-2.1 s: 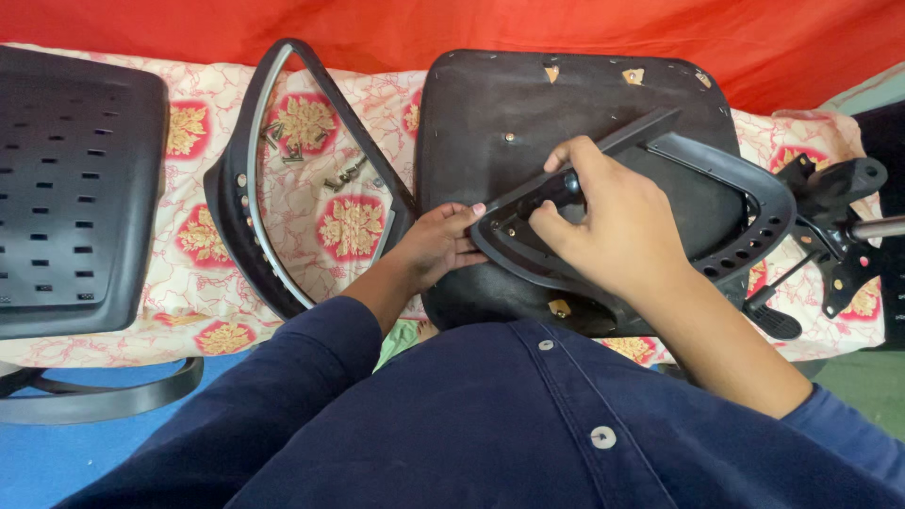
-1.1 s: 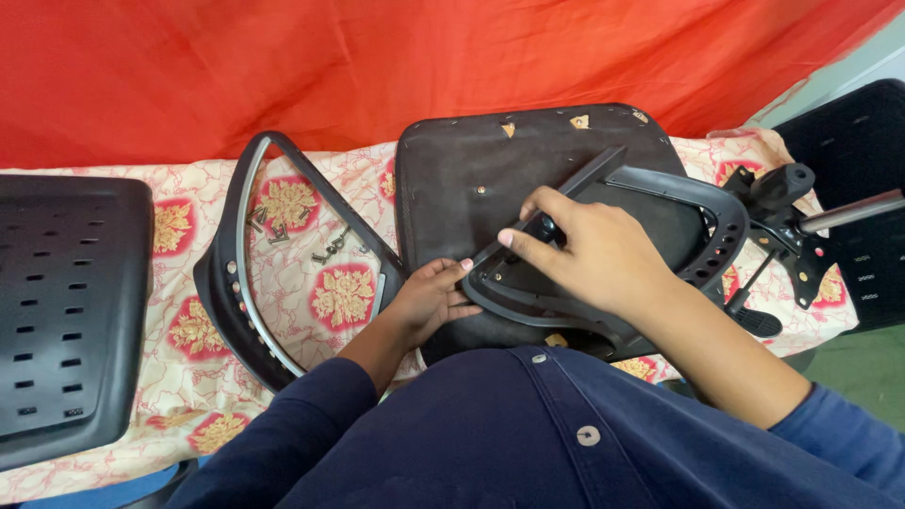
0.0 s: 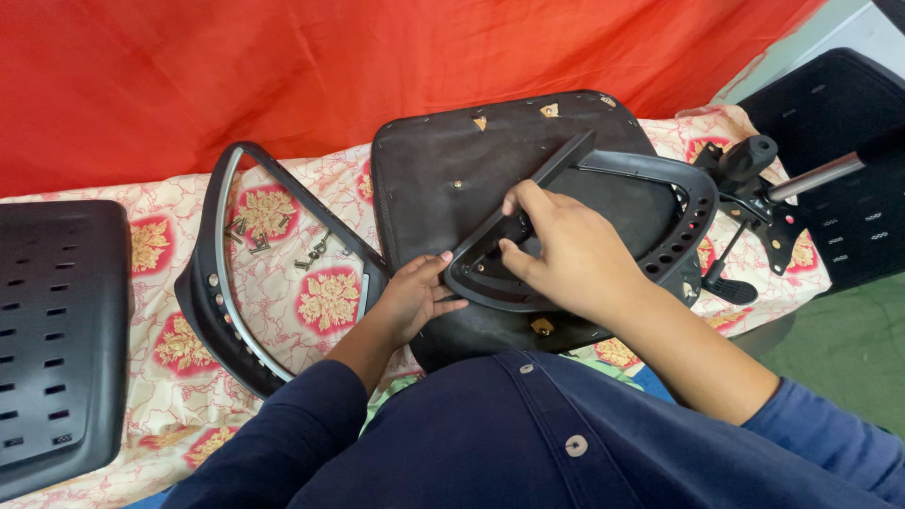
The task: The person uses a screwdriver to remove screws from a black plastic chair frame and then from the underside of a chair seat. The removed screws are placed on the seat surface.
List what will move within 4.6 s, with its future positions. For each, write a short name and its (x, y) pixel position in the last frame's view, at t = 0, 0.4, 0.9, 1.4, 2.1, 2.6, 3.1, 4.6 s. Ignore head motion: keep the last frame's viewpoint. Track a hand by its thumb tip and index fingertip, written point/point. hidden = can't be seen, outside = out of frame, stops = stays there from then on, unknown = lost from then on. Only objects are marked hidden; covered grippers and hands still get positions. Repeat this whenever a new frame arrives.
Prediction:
right hand: (497, 244)/(510, 205) (487, 246)/(492, 216) (493, 236)/(500, 208) (486, 236)/(489, 199) (493, 233)/(502, 195) (506, 236)/(511, 202) (514, 227)/(533, 212) (535, 255)/(533, 212)

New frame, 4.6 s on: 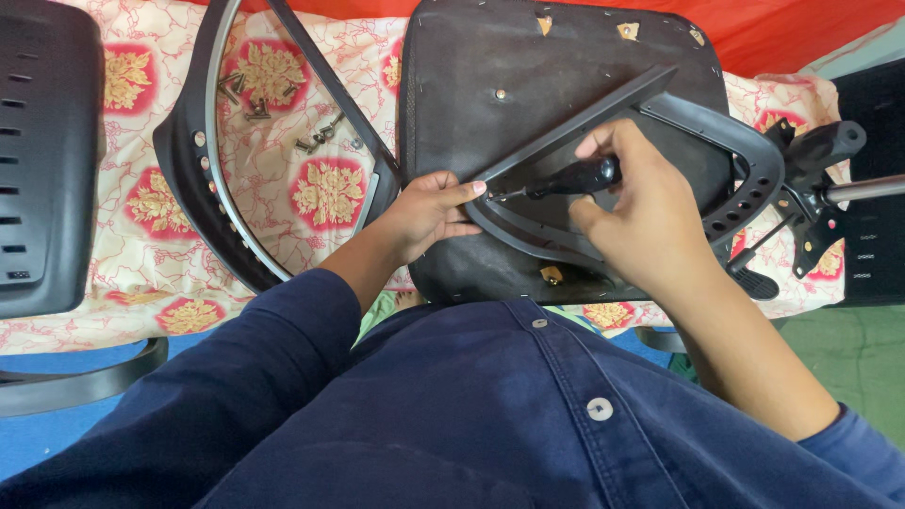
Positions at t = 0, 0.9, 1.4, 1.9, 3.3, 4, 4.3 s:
right hand: (577, 205)/(593, 152) (560, 190)/(595, 127) (562, 196)/(595, 135) (560, 197)/(589, 140) (536, 196)/(581, 157) (541, 198)/(590, 143) (553, 193)/(585, 157)

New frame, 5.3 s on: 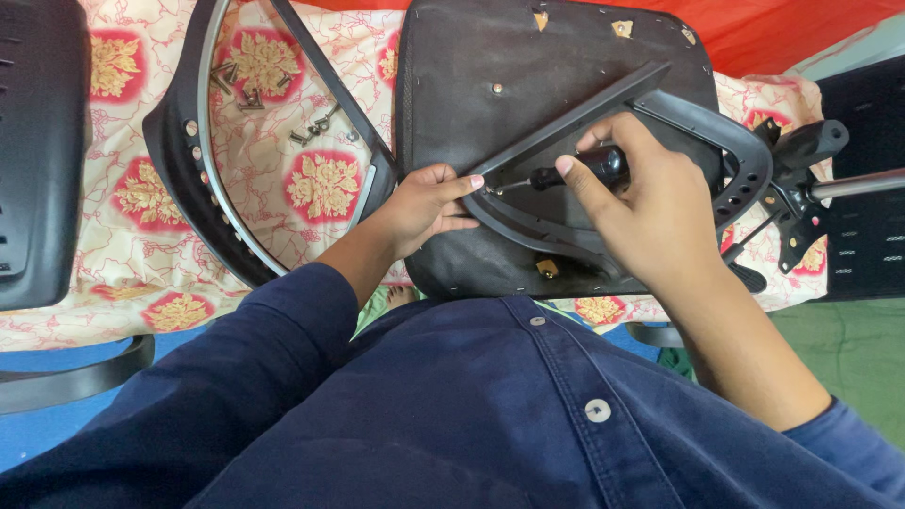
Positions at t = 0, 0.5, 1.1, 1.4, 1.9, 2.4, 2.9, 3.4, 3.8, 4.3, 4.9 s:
black-handled screwdriver: (563, 174) (663, 166) (692, 217) (692, 222) (712, 222) (739, 216) (780, 216) (766, 211) (734, 242) (718, 232) (694, 219)
black plastic loop armrest frame: (622, 175) (626, 171) (660, 178) (675, 188) (663, 193) (653, 200) (648, 197) (638, 195) (643, 192) (604, 158) (397, 109)
left hand: (476, 177)/(455, 189) (474, 174)/(456, 185) (515, 159)/(503, 165) (597, 202)/(614, 141) (618, 230)/(627, 163) (616, 225)/(591, 161) (645, 307)/(610, 252) (642, 298)/(597, 240) (646, 302)/(595, 255) (626, 272)/(570, 228) (493, 158)/(422, 161)
right hand: (565, 167)/(590, 153) (690, 151)/(701, 150) (757, 229)/(738, 237) (758, 235)/(738, 247) (778, 231)/(759, 240) (802, 226)/(787, 232) (781, 235)/(782, 236) (778, 247)/(756, 232) (743, 252)/(725, 246) (717, 248)/(716, 242) (694, 250)/(710, 227)

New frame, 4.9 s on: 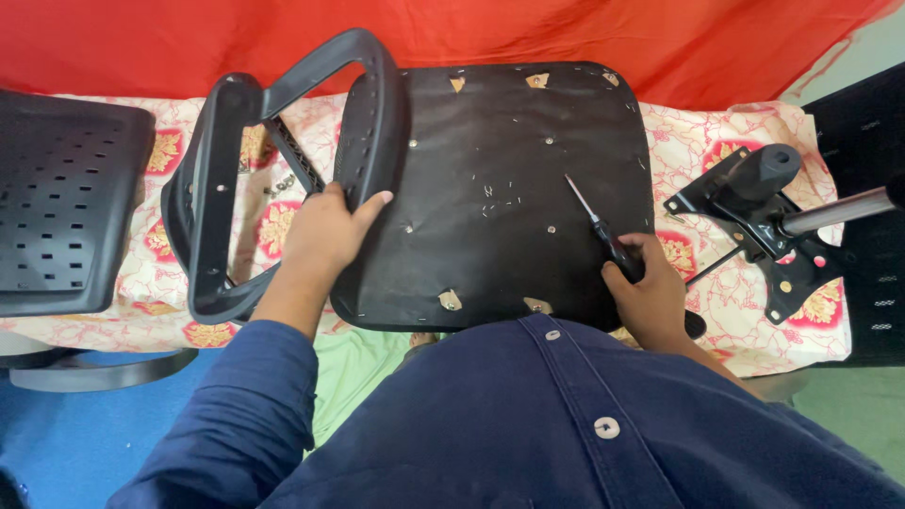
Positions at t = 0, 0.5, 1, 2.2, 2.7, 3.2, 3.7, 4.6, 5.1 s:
black-handled screwdriver: (605, 235) (598, 232) (604, 226) (614, 207) (609, 212) (592, 197) (579, 214) (584, 210) (573, 199)
black plastic loop armrest frame: (290, 167) (217, 192) (148, 178) (163, 174) stops
left hand: (386, 197)/(339, 206) (304, 199)/(263, 211) (245, 185)/(208, 157) (425, 268)/(419, 222) (411, 229)/(384, 190) (409, 231)/(378, 196) stops
right hand: (608, 265)/(625, 241) (601, 269)/(620, 246) (599, 261)/(625, 246) (627, 195)/(647, 202) (616, 200)/(639, 208) (604, 135)/(616, 160) (580, 167)/(588, 202) (601, 159)/(607, 201) (596, 154)/(581, 169)

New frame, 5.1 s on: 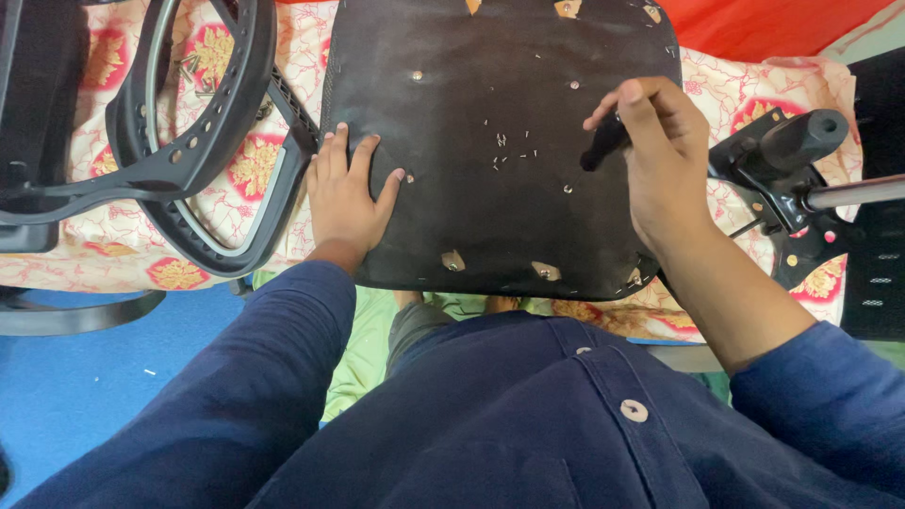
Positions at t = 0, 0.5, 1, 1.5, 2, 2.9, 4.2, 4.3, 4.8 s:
black-handled screwdriver: (600, 148) (598, 151) (609, 149) (628, 157) (618, 162) (612, 164) (623, 155) (621, 157) (616, 155)
right hand: (636, 94)/(613, 112) (637, 97)/(623, 109) (653, 99)/(641, 106) (693, 100)/(671, 120) (642, 139)/(651, 115) (615, 150)/(639, 126) (634, 143)/(645, 131) (631, 155)/(651, 118) (619, 148)/(638, 126)

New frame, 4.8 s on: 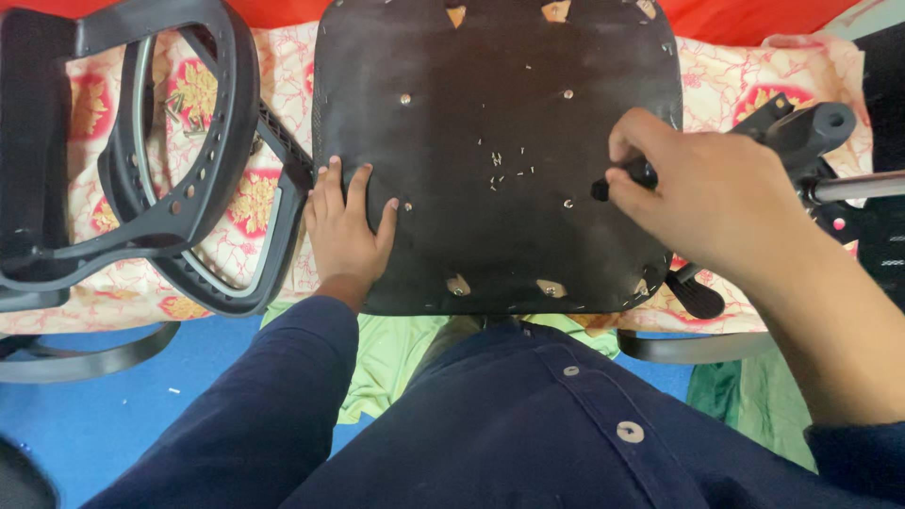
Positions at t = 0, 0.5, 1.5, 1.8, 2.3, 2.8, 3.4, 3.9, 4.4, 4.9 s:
black-handled screwdriver: (611, 184) (595, 177) (601, 169) (596, 179) (602, 174) (593, 168) (609, 172) (618, 174) (609, 162) (603, 177)
left hand: (392, 203)/(363, 166) (392, 202)/(361, 165) (391, 200)/(360, 162) (393, 203)/(361, 164) (395, 201)/(363, 162) (394, 199)/(363, 162) (397, 201)/(360, 159) (447, 251)/(430, 197) (450, 251)/(429, 199) (448, 244)/(430, 205)
right hand: (614, 178)/(631, 154) (594, 163)/(615, 158) (603, 157)/(646, 128) (604, 154)/(624, 149) (603, 157)/(640, 130) (593, 167)/(628, 129) (610, 150)/(660, 142) (621, 141)/(650, 146) (615, 138)/(638, 131) (602, 159)/(635, 140)

